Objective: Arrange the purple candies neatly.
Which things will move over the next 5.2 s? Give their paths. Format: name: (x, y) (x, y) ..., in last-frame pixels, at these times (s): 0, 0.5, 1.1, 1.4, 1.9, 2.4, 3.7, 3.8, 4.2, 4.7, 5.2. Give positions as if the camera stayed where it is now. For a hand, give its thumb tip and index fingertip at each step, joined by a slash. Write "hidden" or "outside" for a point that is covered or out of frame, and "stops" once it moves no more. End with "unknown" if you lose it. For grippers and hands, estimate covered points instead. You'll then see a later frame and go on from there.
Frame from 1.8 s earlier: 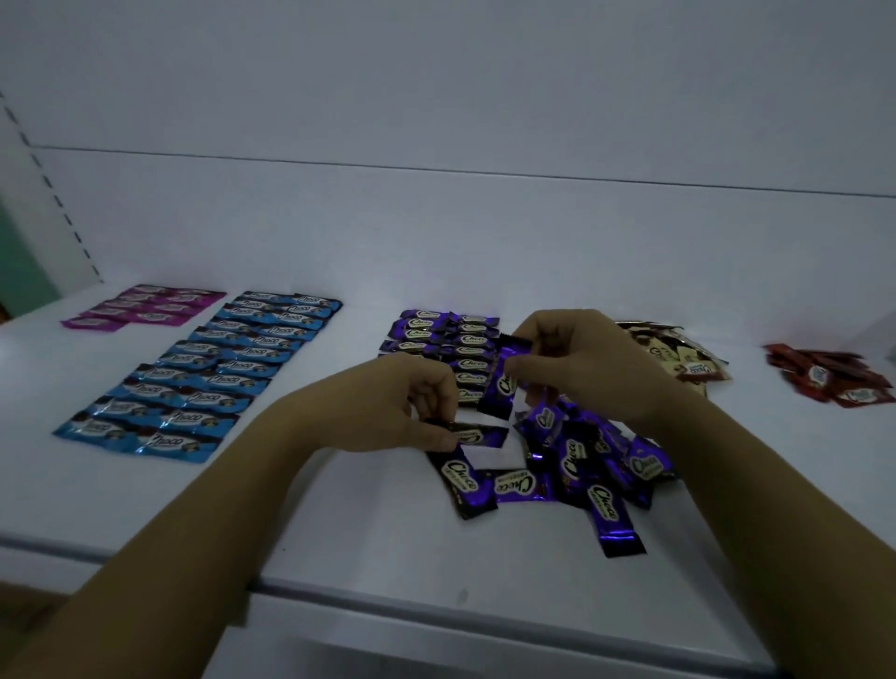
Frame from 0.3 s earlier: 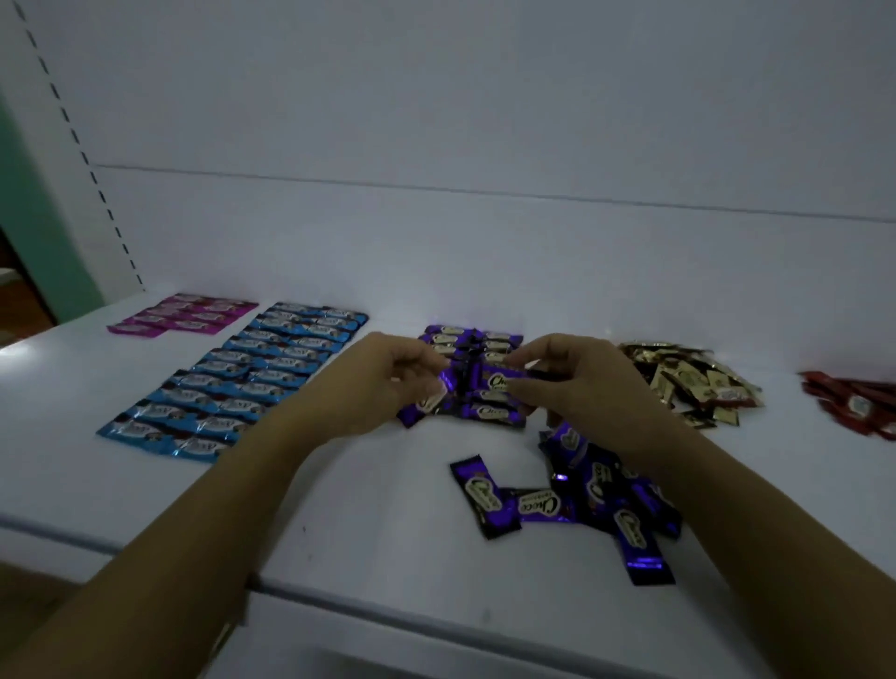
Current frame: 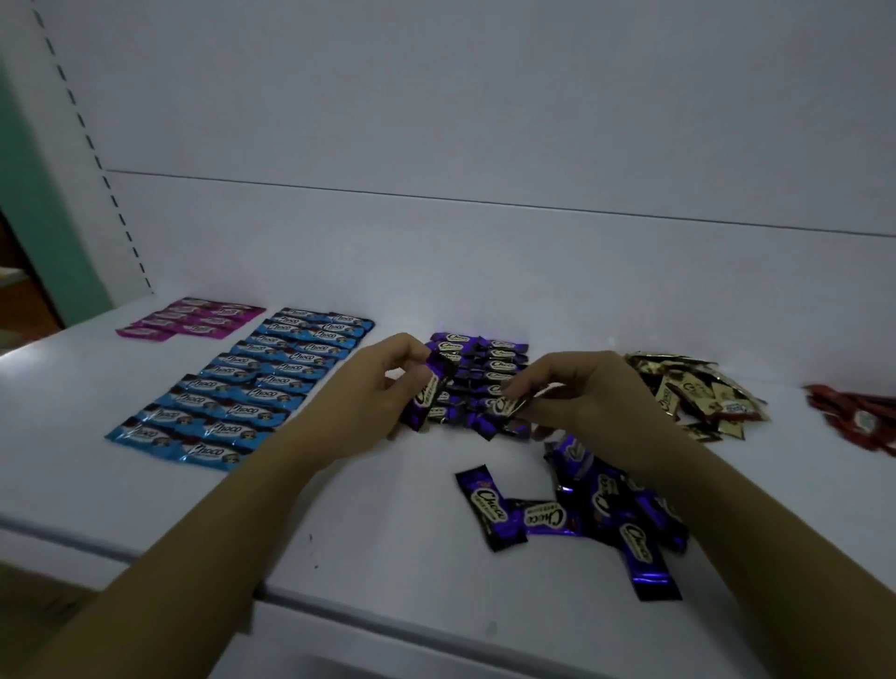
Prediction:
purple Choco candy: (427, 391) (451, 375) (446, 383) (451, 401) (426, 442) (420, 440) (430, 429) (428, 429) stops
purple Choco candy: (500, 410) (495, 402) (504, 401) (501, 410) (490, 444) (490, 447) (486, 436) stops
purple Choco candy: (489, 507) (489, 507) (489, 507) (489, 507) (489, 507) (489, 507) (489, 507) (489, 507) (484, 514) (463, 506) (444, 487)
purple Choco candy: hidden hidden hidden hidden hidden hidden hidden hidden (570, 447) (568, 450) (536, 434)
left hand: (427, 362)/(431, 369) (434, 383)/(454, 358) (434, 397)/(451, 371) (436, 393)/(446, 391) (421, 417)/(430, 420) (430, 454)/(443, 414) (465, 436)/(476, 409) (485, 469)/(502, 438) (486, 517)/(502, 488) (477, 524)/(484, 480) (456, 493)/(462, 461)
right hand: (516, 410)/(506, 399) (520, 392)/(503, 391) (517, 403)/(503, 386) (506, 407)/(507, 398) (497, 435)/(497, 417) (486, 446)/(479, 435) (536, 425)/(527, 417) (543, 452)/(526, 435) (566, 461)/(531, 447) (580, 450)/(541, 448) (532, 415)/(520, 405)

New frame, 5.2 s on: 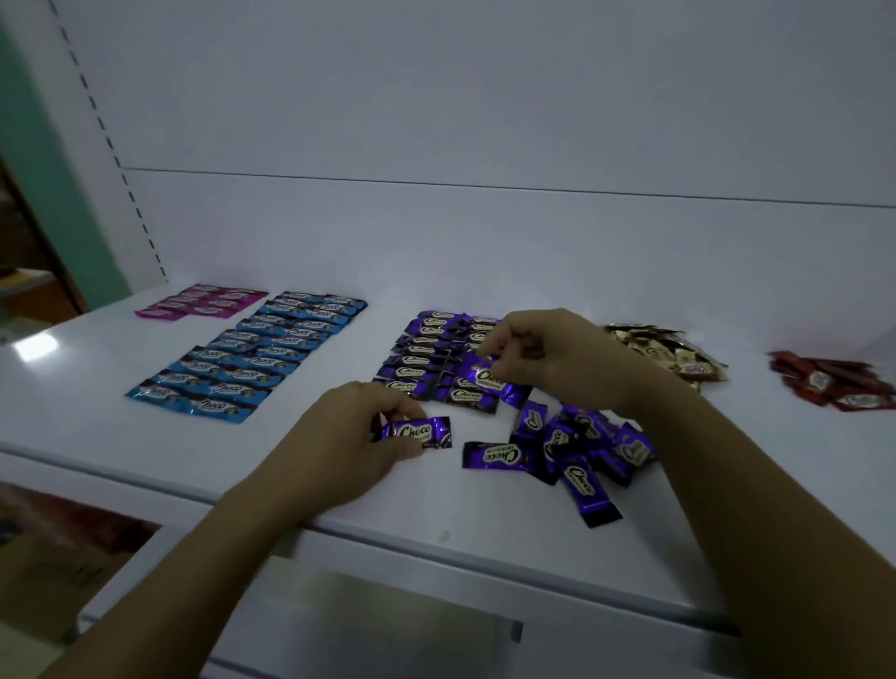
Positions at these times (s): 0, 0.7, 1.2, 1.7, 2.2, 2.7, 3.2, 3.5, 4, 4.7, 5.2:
purple Choco candy: (416, 433) (402, 420) (407, 420) (402, 418) (394, 413) (404, 413) (405, 409) (407, 404) (395, 405) stops
purple Choco candy: (493, 381) (460, 407) (463, 421) (454, 405) (464, 434) (441, 418) (446, 414) (447, 407) (454, 415) (465, 417) (472, 418)
purple Choco candy: (500, 455) (500, 455) (500, 455) (500, 455) (500, 455) (500, 455) (500, 455) (500, 455) (500, 455) (500, 448) (467, 370)
purple Choco candy: hidden hidden hidden hidden hidden hidden hidden hidden hidden (531, 413) (532, 367)
left hand: (425, 436)/(431, 409) (397, 423)/(412, 400) (382, 421)/(405, 409) (386, 419)/(405, 411) (386, 417)/(404, 399) (382, 414)/(406, 408) (380, 410)/(408, 401) (383, 401)/(408, 399) (411, 415)/(424, 394) (522, 467)/(528, 439) (461, 376)/(465, 375)
right hand: (491, 366)/(481, 358) (449, 391)/(440, 399) (462, 415)/(450, 404) (450, 411)/(441, 397) (452, 408)/(490, 394) (438, 423)/(441, 418) (448, 411)/(443, 410) (451, 406)/(445, 405) (463, 417)/(457, 406) (515, 429)/(507, 388) (527, 382)/(515, 366)

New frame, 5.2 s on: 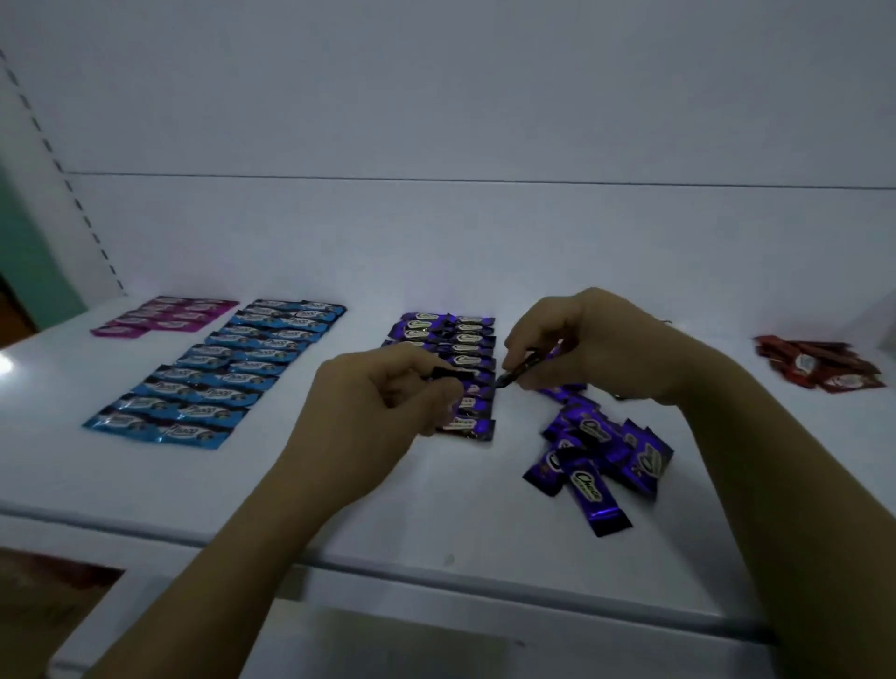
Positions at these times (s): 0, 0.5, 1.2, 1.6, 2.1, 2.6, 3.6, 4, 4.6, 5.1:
purple Choco candy: (459, 375) (388, 364) (346, 383) (340, 424) (356, 428) (365, 453) (389, 435) hidden hidden hidden
purple Choco candy: (526, 367) (444, 354) (448, 399) (458, 423) (438, 441) (433, 438) (441, 440) (450, 441) stops
purple Choco candy: hidden hidden hidden hidden hidden hidden hidden hidden (564, 352) (602, 305)
left hand: (454, 382)/(458, 381) (371, 383)/(376, 338) (333, 371)/(335, 372) (348, 413)/(351, 368) (359, 411)/(349, 399) (360, 416)/(341, 407) (372, 444)/(379, 444) (472, 390)/(480, 363) (535, 353)/(543, 339) (573, 368)/(551, 348)
right hand: (522, 383)/(508, 368) (452, 364)/(441, 348) (462, 395)/(457, 381) (469, 420)/(470, 418) (446, 430)/(448, 432) (433, 463)/(422, 439) (448, 455)/(434, 444) (502, 408)/(499, 370) (576, 352)/(543, 329) (606, 298)/(598, 299)

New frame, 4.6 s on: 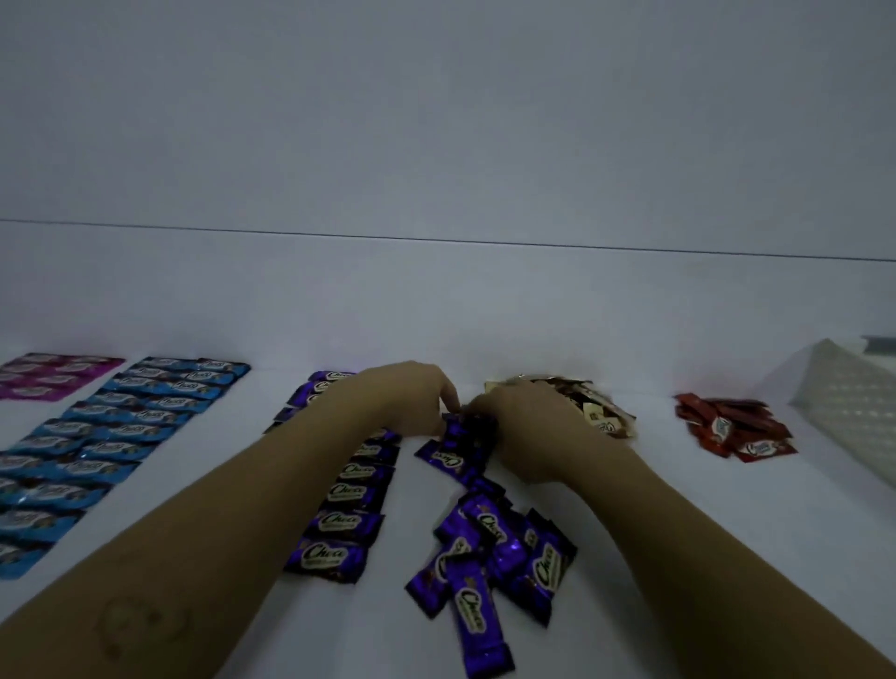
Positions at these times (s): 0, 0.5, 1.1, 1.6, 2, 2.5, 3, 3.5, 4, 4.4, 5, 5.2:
purple Choco candy: (454, 426) (459, 427) (428, 397) (312, 450) (256, 496) (236, 535) (244, 574) (253, 583) (279, 557) (274, 553) (272, 554) (264, 559)
purple Choco candy: (479, 426) (509, 379) (491, 398) (324, 425) (294, 501) (291, 536) (272, 587) (285, 607) (313, 591) stops
left hand: (448, 427)/(461, 408) (485, 446)/(467, 418) (410, 388)/(439, 384) (239, 463)/(270, 441) (170, 536)/(170, 514) (133, 561)/(155, 542) (187, 623)/(185, 583) (180, 625)/(218, 596) (207, 586)/(236, 567) (209, 594)/(233, 565) (214, 594)/(249, 552) (241, 582)/(264, 552)
right hand: (489, 426)/(457, 398) (514, 373)/(508, 372) (489, 412)/(485, 401) (311, 453)/(305, 455) (282, 516)/(279, 507) (285, 541)/(275, 546) (269, 579)/(253, 573) (268, 633)/(274, 593) (296, 611)/(295, 582) (287, 609)/(290, 581) (286, 602)/(307, 547) (281, 618)/(306, 579)

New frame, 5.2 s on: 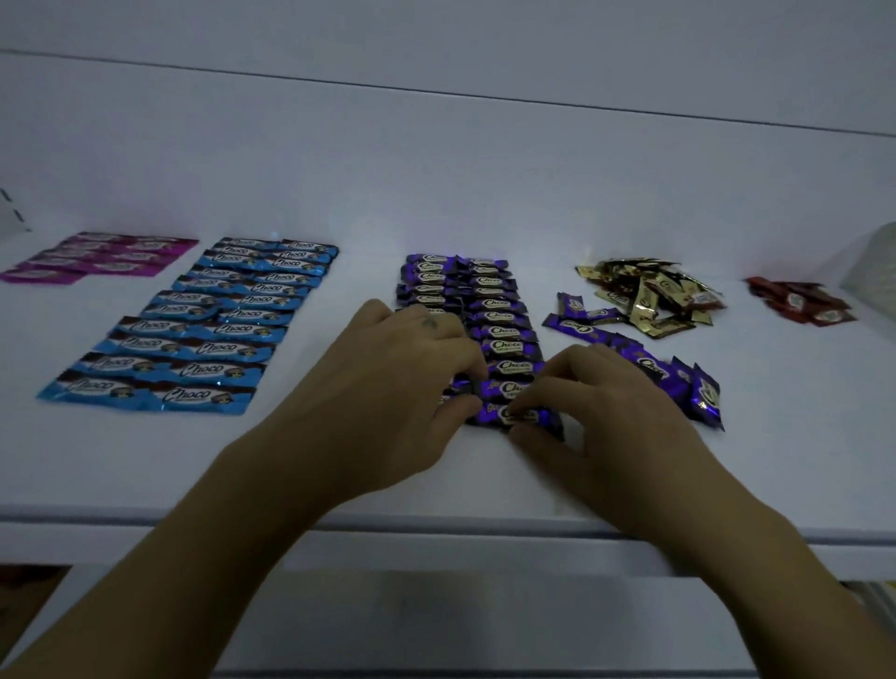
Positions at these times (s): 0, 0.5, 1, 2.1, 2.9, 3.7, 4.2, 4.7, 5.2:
purple Choco candy: (570, 305) (574, 307) (578, 308) (566, 246) (453, 204) (466, 157) (461, 169) (442, 220) (432, 248)
purple Choco candy: (602, 316) (609, 311) (616, 307) (598, 268) (514, 196) (498, 175) (486, 176) (495, 236) (485, 252)
left hand: (482, 401)/(480, 383) (565, 329)/(563, 306) (580, 314)/(587, 301) (555, 270)/(564, 245) (441, 208)/(441, 208) (471, 160)/(467, 165) (459, 173)/(462, 180) (426, 211)/(426, 222) (411, 233)/(395, 225)
right hand: (513, 431)/(512, 408) (581, 335)/(561, 285) (605, 313)/(590, 307) (618, 266)/(601, 252) (531, 215)/(530, 211) (470, 202)/(449, 178) (481, 178)/(485, 184) (503, 234)/(508, 237) (503, 234)/(522, 250)

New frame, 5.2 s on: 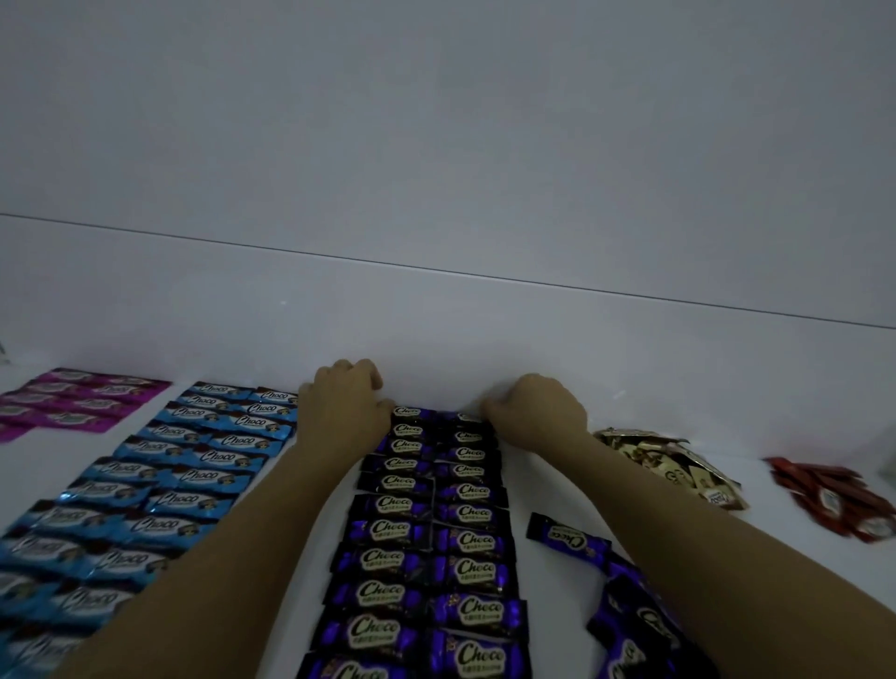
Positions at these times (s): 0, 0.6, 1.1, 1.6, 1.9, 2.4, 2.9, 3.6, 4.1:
purple Choco candy: (409, 414) (428, 418) (425, 421) (422, 425) (422, 425) (422, 425) hidden hidden hidden
purple Choco candy: (567, 538) (567, 538) (567, 538) (575, 540) (557, 523) (558, 521) (516, 467) (455, 408) (462, 407)
purple Choco candy: (626, 571) (626, 571) (626, 571) (626, 571) (626, 571) (599, 568) (574, 471) (511, 400) (525, 429)
left hand: (389, 394)/(375, 382) (414, 419)/(428, 411) (453, 437)/(461, 414) (579, 532)/(583, 507) (566, 533)/(560, 505) (569, 517)/(560, 518) (523, 477)/(521, 473) (488, 418)/(494, 407) (465, 415)/(475, 418)
right hand: (489, 400)/(509, 419) (465, 427)/(452, 416) (485, 422)/(467, 399) (610, 548)/(586, 517) (621, 565)/(584, 534) (611, 527)/(603, 542) (610, 470)/(591, 449) (557, 395)/(531, 384) (548, 415)/(543, 394)

